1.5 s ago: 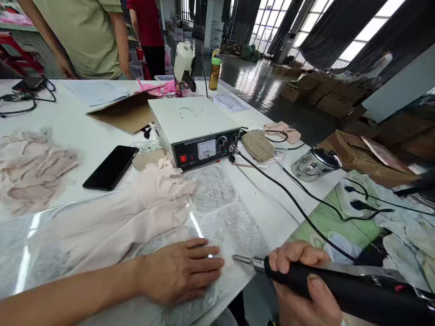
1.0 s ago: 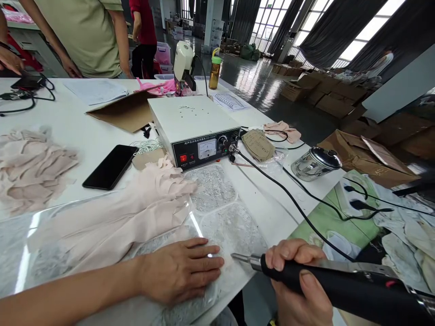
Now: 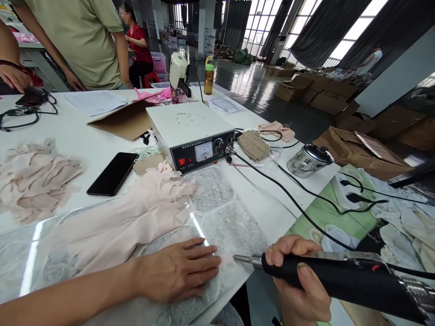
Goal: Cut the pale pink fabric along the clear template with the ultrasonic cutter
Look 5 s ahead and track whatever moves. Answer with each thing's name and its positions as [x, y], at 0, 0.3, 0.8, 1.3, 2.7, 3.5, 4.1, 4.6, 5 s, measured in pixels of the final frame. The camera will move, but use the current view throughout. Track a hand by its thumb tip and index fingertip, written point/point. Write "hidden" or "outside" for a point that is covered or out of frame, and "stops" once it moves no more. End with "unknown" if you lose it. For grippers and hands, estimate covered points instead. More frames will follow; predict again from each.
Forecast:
black handheld ultrasonic cutter: [333, 279] [335, 282] [317, 281] [311, 277] [336, 303] [337, 301] [335, 283] [338, 268] [332, 260]
sheer pale pink fabric strip: [136, 312] [135, 313] [134, 313] [134, 313] outside outside [145, 311] [166, 289] [169, 281]
left hand: [205, 294]/[219, 274] [202, 295]/[219, 276] [202, 294]/[217, 273] [202, 293]/[218, 274] [187, 281]/[203, 269] [187, 278]/[199, 265] [207, 266]/[215, 254] [207, 269]/[222, 249] [206, 270]/[228, 256]
right hand: [303, 260]/[297, 257] [306, 265]/[298, 258] [286, 263]/[279, 257] [281, 262]/[277, 257] [296, 274]/[292, 266] [291, 271]/[293, 261] [292, 258]/[295, 250] [297, 246]/[295, 240] [293, 239]/[292, 235]

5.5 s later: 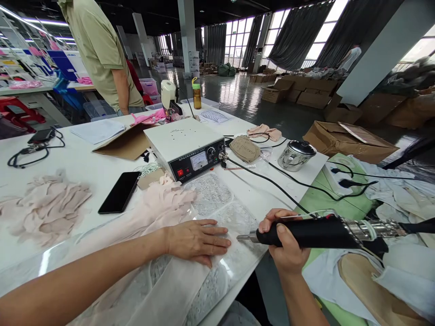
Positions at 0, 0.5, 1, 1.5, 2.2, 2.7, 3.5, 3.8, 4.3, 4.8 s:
black handheld ultrasonic cutter: [309, 233] [308, 232] [306, 249] [296, 248] [292, 249] [285, 250] [288, 253] [283, 251] [277, 255] [279, 256]
sheer pale pink fabric strip: [182, 281] [182, 280] [178, 289] [178, 289] [178, 289] [177, 290] [177, 290] [176, 289] [175, 291] [178, 292]
left hand: [214, 265]/[230, 258] [215, 267]/[225, 259] [216, 271]/[219, 263] stops
right hand: [279, 223]/[278, 219] [278, 222]/[278, 218] [279, 237]/[276, 229] [271, 243]/[269, 233] [263, 241]/[265, 238] [262, 244]/[259, 240] [263, 245]/[260, 239] [257, 244]/[259, 241] [252, 249]/[253, 245] [255, 249]/[256, 247]

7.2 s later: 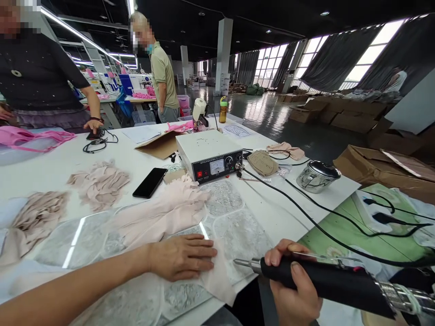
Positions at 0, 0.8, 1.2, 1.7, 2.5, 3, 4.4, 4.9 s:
black handheld ultrasonic cutter: [325, 282] [296, 257] [295, 254] [284, 248] [289, 243] [283, 239] [288, 239] [290, 248]
sheer pale pink fabric strip: [217, 276] [212, 268] [212, 265] [213, 264] [211, 264] [210, 265] [212, 262] [214, 266]
left hand: [199, 280]/[213, 272] [194, 260]/[212, 259] [200, 258]/[214, 256] [210, 250]/[223, 246] [209, 251]/[223, 246] [209, 250]/[222, 246] [209, 249]/[225, 242] [213, 252]/[225, 245]
right hand: [294, 260]/[288, 253] [275, 243]/[271, 236] [275, 242]/[270, 234] [268, 237]/[262, 232] [275, 234]/[273, 229] [268, 230]/[267, 225] [269, 229]/[268, 228] [274, 237]/[268, 237]

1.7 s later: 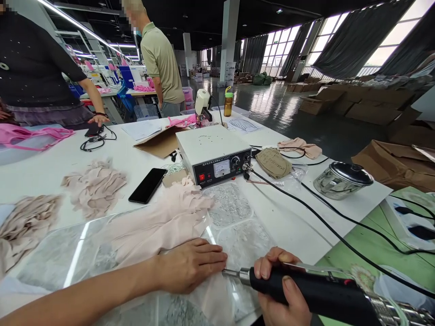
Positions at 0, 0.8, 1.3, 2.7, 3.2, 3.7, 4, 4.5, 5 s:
black handheld ultrasonic cutter: [314, 293] [320, 286] [311, 278] [320, 284] [325, 298] [325, 300] [331, 300] [320, 293] [319, 296]
right hand: [289, 273]/[281, 262] [299, 269]/[295, 260] [288, 261]/[286, 254] [290, 263]/[289, 259] [299, 278]/[289, 274] [298, 281]/[290, 273] [304, 281]/[294, 270] [299, 281]/[288, 269] [296, 280]/[286, 270]

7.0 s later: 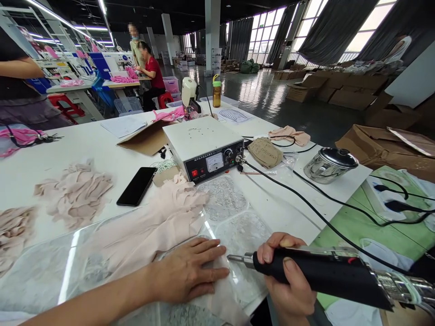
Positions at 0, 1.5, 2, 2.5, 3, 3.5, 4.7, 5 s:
black handheld ultrasonic cutter: [318, 273] [312, 262] [318, 274] [315, 274] [336, 297] [329, 293] [336, 305] [336, 310]
left hand: [217, 293]/[229, 273] [217, 293]/[228, 275] [217, 294]/[228, 276] [216, 294]/[228, 275] [216, 295]/[226, 276] [216, 295]/[226, 276] [208, 287]/[224, 272] [208, 300]/[223, 279]
right hand: [288, 255]/[283, 249] [280, 245]/[280, 240] [287, 257]/[283, 250] [283, 256]/[281, 253] [300, 274]/[295, 269] [293, 272]/[288, 268] [303, 285]/[295, 277] [301, 288]/[294, 281]

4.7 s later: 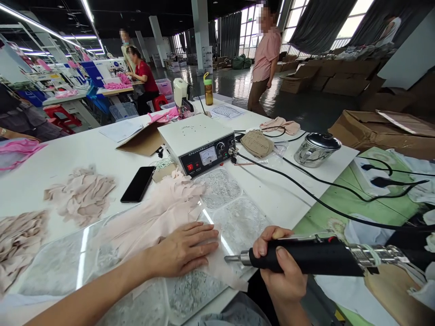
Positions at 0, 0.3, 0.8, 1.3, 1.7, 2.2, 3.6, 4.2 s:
black handheld ultrasonic cutter: [306, 256] [305, 259] [306, 260] [300, 255] [296, 252] [349, 308] [337, 295] [334, 282]
sheer pale pink fabric strip: [218, 265] [219, 268] [223, 268] [223, 267] [223, 265] [222, 253] [221, 248] [222, 248]
left hand: [206, 261]/[220, 248] [207, 272]/[220, 254] [211, 274]/[220, 258] [212, 274]/[221, 256] [210, 269]/[221, 252] [210, 275]/[221, 262] [211, 264]/[223, 259] [211, 267]/[221, 261]
right hand: [280, 245]/[276, 241] [279, 247]/[274, 243] [280, 248]/[275, 244] [271, 241]/[269, 237] [266, 238]/[267, 236] [310, 279]/[304, 270] [302, 275]/[295, 266] [304, 263]/[294, 257]

